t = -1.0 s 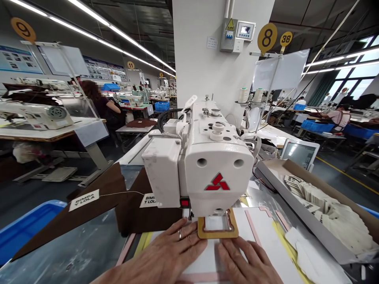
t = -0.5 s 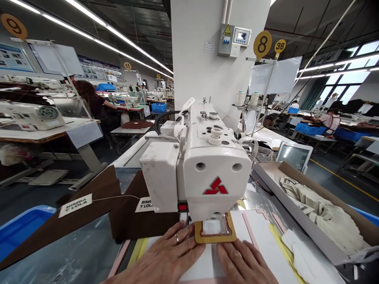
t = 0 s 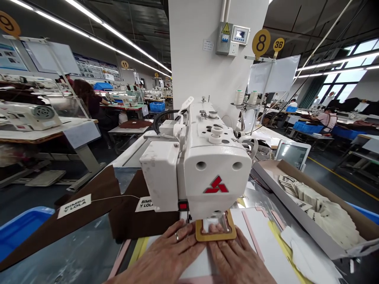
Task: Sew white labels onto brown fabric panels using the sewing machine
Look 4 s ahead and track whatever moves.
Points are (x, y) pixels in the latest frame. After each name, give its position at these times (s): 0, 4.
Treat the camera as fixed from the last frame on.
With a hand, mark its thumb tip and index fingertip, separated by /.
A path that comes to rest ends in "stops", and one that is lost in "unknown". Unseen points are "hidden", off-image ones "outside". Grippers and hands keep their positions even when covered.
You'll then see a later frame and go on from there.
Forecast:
left hand: outside/(212, 245) outside
right hand: (214, 264)/(206, 240) (237, 274)/(262, 282)

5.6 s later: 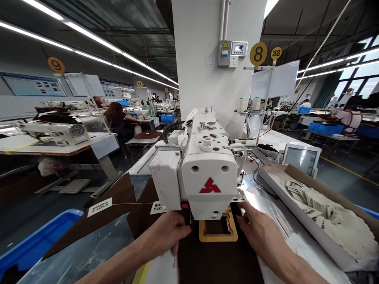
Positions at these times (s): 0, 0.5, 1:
plain brown fabric panel: (217, 251) (217, 258) (217, 266)
brown panel with sewn label: (149, 208) (144, 203) (131, 209)
left hand: (194, 229)/(181, 240) (165, 209)/(171, 200) (159, 214)/(165, 202)

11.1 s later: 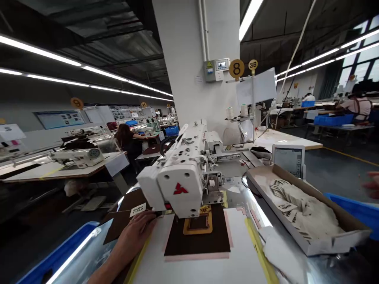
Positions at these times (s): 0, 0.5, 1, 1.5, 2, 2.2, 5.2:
left hand: (156, 221)/(158, 217) (144, 216)/(148, 212) (145, 216)/(149, 213) (144, 217)/(149, 215) stops

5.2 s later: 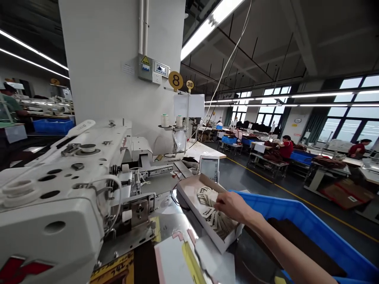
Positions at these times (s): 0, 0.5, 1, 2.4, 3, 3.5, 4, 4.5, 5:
right hand: (214, 208)/(218, 206) (208, 205)/(210, 208) outside outside outside outside outside outside outside

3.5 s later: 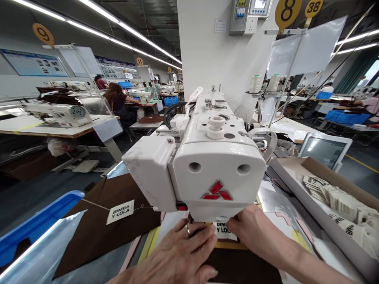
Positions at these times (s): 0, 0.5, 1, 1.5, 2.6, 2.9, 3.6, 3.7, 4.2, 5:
left hand: (206, 275)/(224, 241) (210, 273)/(219, 242) (205, 268)/(220, 241) (200, 261)/(216, 234) (202, 265)/(221, 235) (204, 258)/(216, 241) (210, 273)/(221, 242) (206, 269)/(221, 241) (192, 259)/(209, 237) (192, 259)/(207, 238)
right hand: (229, 219)/(227, 226) (233, 226)/(223, 231) (229, 227)/(221, 230) (225, 234)/(219, 235) (223, 243)/(214, 236) (227, 248)/(215, 240) (226, 259)/(216, 243) (226, 261)/(216, 242) (225, 260)/(217, 244) (225, 258)/(214, 239)

